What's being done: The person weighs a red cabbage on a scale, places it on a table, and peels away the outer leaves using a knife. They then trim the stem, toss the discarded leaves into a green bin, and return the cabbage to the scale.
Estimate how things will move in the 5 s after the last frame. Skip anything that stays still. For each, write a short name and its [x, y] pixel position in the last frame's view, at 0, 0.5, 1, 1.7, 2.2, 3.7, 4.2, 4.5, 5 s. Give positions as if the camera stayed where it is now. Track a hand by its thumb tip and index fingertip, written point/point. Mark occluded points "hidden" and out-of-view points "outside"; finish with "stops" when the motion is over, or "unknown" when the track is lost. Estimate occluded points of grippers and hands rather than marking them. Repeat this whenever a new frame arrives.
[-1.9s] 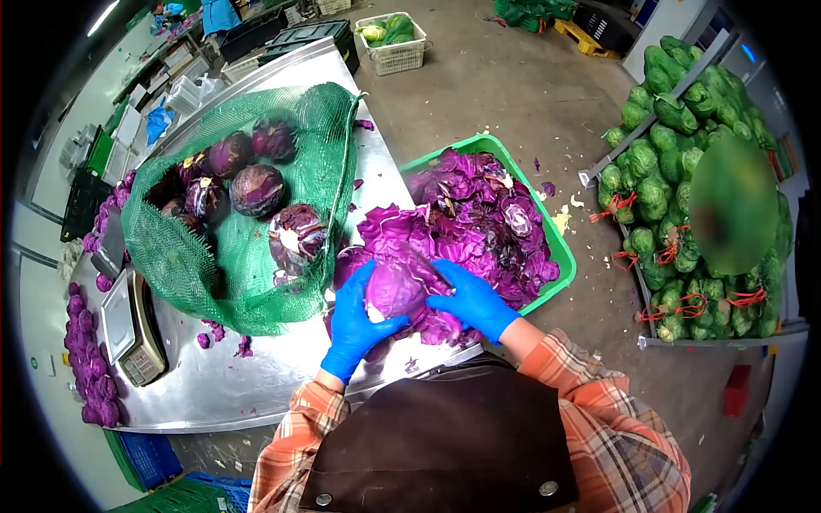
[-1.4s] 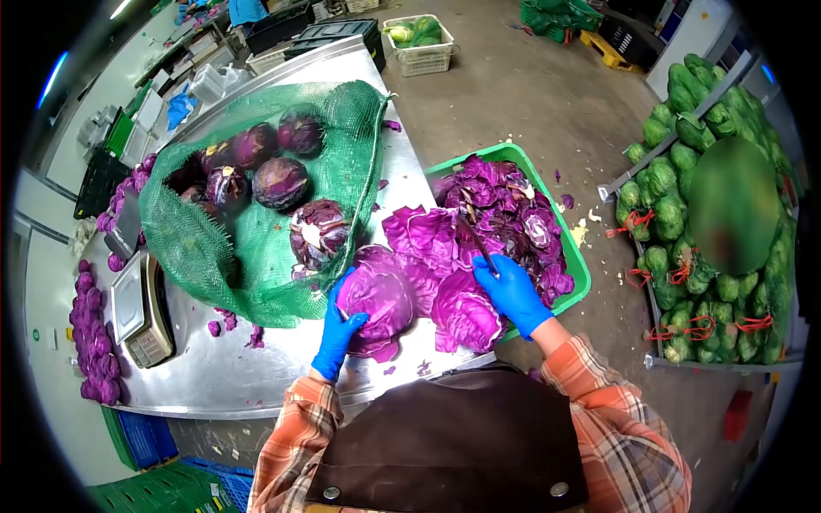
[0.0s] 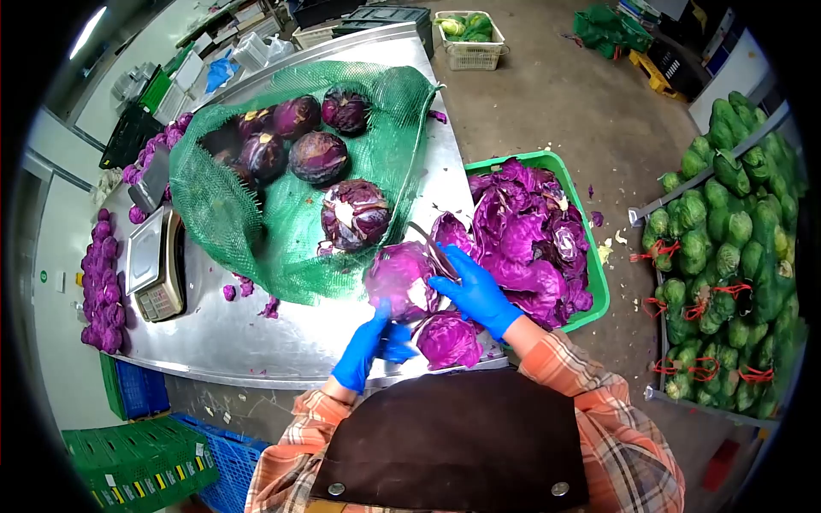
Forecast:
bright purple cabbage: [402, 281] [396, 278] [400, 281] [399, 296] [411, 287] [352, 314] [404, 313] [400, 313] [409, 307]
knife with wooden handle: [439, 254] [468, 240] [441, 246] [441, 258] [456, 293] [405, 282] [436, 288] [442, 278] [440, 277]
large cupped purple cabbage leaf: [449, 341] [449, 341] [449, 341] [449, 341] [449, 341] [456, 328] [484, 324] stops
left hand: [385, 304]/[400, 319] [412, 305]/[365, 253] [423, 304]/[371, 263] [408, 335]/[369, 274] [412, 325]/[384, 252] [328, 310]/[331, 296] [400, 322]/[383, 285] [410, 328]/[372, 284] [436, 325]/[378, 276]
right hand: [433, 284]/[440, 246] [464, 262]/[464, 248] [443, 263]/[440, 256] [433, 263]/[442, 264] [471, 305]/[474, 300] [412, 305]/[409, 282] [434, 312]/[423, 283] [438, 306]/[431, 285] [431, 303]/[430, 280]

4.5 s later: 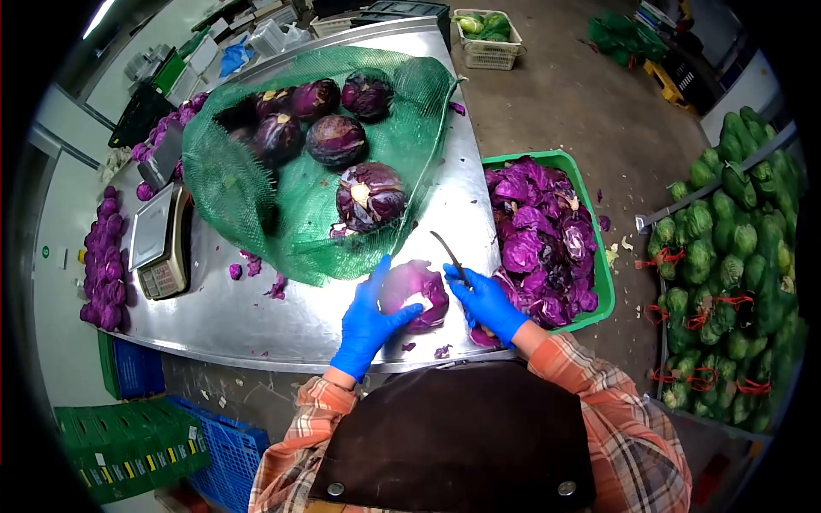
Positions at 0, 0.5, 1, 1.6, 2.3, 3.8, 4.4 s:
bright purple cabbage: [413, 296] [421, 292] [423, 297] [427, 286] [426, 286] [419, 304] [433, 301]
knife with wooden handle: [455, 264] [453, 264] [451, 264] [461, 269] [474, 277] [459, 243] hidden
torn purple cabbage leaf: hidden hidden hidden hidden hidden [446, 263] [429, 243]
left hand: [423, 312]/[386, 266] [448, 311]/[393, 257] [446, 317]/[394, 268] [442, 306]/[398, 258] [427, 310]/[403, 251] [434, 322]/[406, 272] [415, 301]/[404, 282]
right hand: [450, 292]/[444, 271] [444, 288]/[444, 266] [450, 275]/[450, 266] [455, 282]/[452, 254] [486, 286]/[483, 275] [453, 264]/[450, 261] [460, 266]/[476, 231]

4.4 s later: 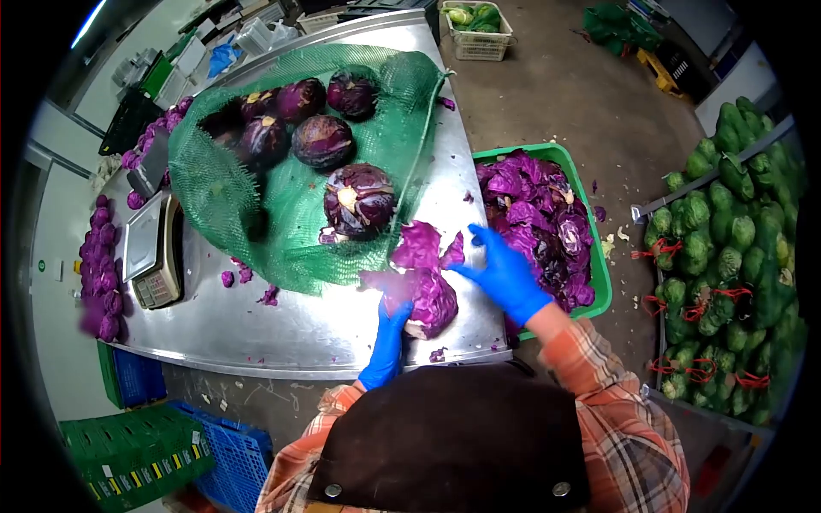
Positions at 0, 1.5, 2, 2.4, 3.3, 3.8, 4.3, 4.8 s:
bright purple cabbage: [426, 305] [379, 337] [415, 297] [409, 289] [411, 274] [415, 275] [408, 285] [401, 300]
knife with wooden handle: hidden [513, 238] [454, 281] hidden hidden hidden hidden hidden
left hand: [407, 307]/[396, 286] [353, 332]/[362, 303] [379, 289]/[396, 290] [440, 303]/[397, 262] [433, 287]/[401, 250] [421, 292]/[397, 248] [419, 304]/[389, 256] [406, 334]/[385, 265]
right hand: [452, 271]/[467, 234] [491, 237]/[490, 241] [442, 298]/[437, 269] [436, 294]/[436, 260] [435, 276]/[432, 244] [444, 259]/[443, 233] [431, 284]/[428, 245] [444, 254]/[449, 262]

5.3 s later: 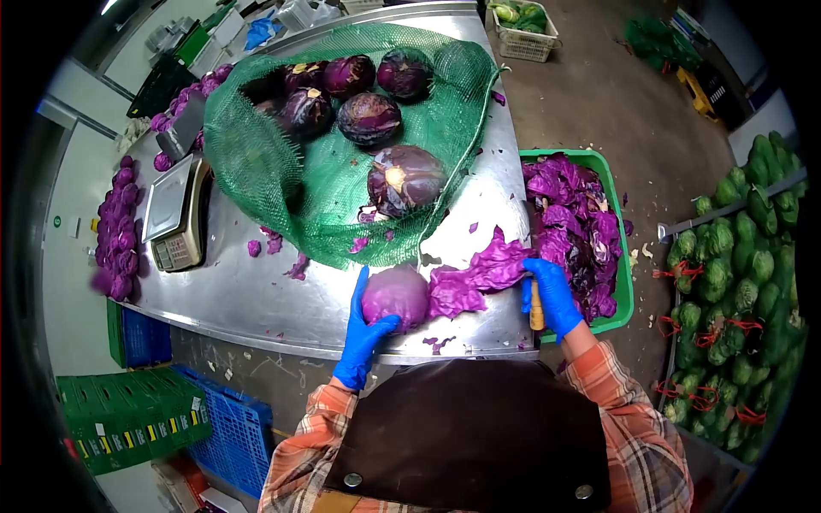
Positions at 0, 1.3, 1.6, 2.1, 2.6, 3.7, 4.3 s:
bright purple cabbage: [395, 299] [408, 296] [414, 290] [428, 300] [417, 306] [311, 345] [147, 218]
knife with wooden handle: [535, 292] hidden [474, 272] [482, 269] [472, 320] [391, 304] [311, 279]
left hand: [399, 318]/[367, 272] [382, 313]/[383, 282] [407, 314]/[378, 279] [379, 305]/[422, 281] [378, 307]/[430, 291] [267, 338]/[298, 311] [153, 212]/[137, 218]
right hand: [527, 260]/[520, 268] [437, 294]/[439, 267] [449, 284]/[453, 276] [458, 290]/[457, 293] [491, 329]/[495, 319] [377, 326]/[373, 327] [310, 308]/[309, 309]

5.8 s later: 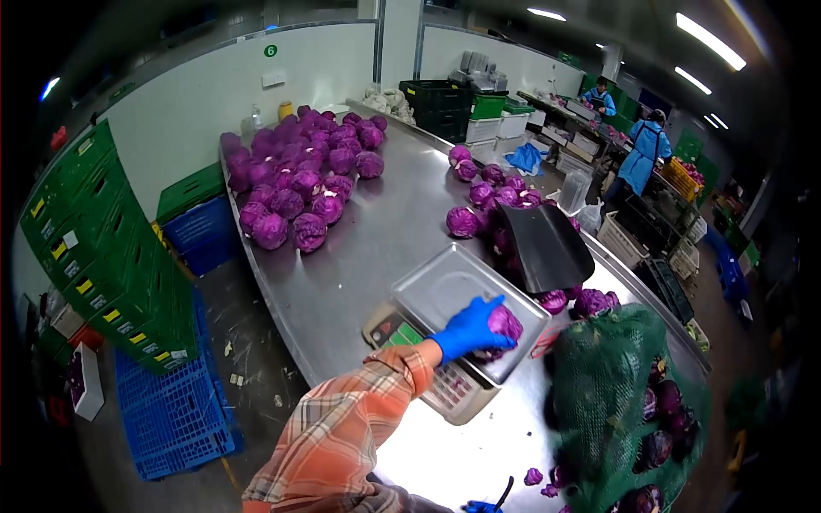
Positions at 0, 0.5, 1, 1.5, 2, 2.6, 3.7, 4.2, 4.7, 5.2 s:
bright purple cabbage: [496, 330] [368, 247] [287, 191] hidden hidden hidden hidden hidden hidden hidden
knife with wooden handle: [504, 495] [480, 476] [454, 453] [490, 504] outside outside hidden hidden outside outside
dark red cabbage with pale veins: [644, 500] [644, 500] [644, 500] [644, 500] [644, 500] [639, 507] outside outside outside outside

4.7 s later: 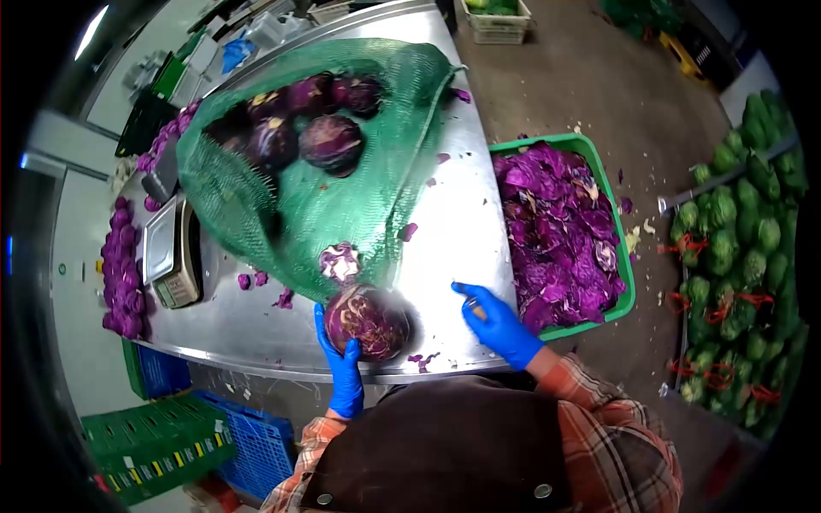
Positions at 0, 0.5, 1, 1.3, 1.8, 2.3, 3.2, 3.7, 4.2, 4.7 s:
knife with wooden handle: [472, 303] [449, 261] [409, 340] [406, 343] [409, 338] [412, 315] [415, 282] [417, 262] [403, 300] [421, 314]
dark red cabbage with pale veins: [367, 323] [366, 343] [370, 341] [370, 336] [371, 337] [370, 338] [387, 318] [385, 333] [382, 333] [369, 331]
cabbage stem slice: hidden hidden hidden hidden hidden [391, 285] [397, 255] stops
left hand: [358, 338]/[320, 308] [370, 363]/[319, 329] [374, 355]/[326, 321] [374, 353]/[326, 319] [371, 350]/[333, 316] [364, 353]/[331, 315] [382, 325]/[350, 291] [388, 357]/[342, 312] [379, 347]/[348, 297] [352, 335]/[335, 315]
right hand: [465, 316]/[457, 291] [444, 273]/[444, 253] [423, 356]/[415, 338] [430, 360]/[421, 342] [423, 349]/[426, 341] [414, 327]/[408, 304] [395, 305]/[395, 272] [408, 274]/[416, 268] [410, 319]/[419, 286] [388, 288]/[393, 283]

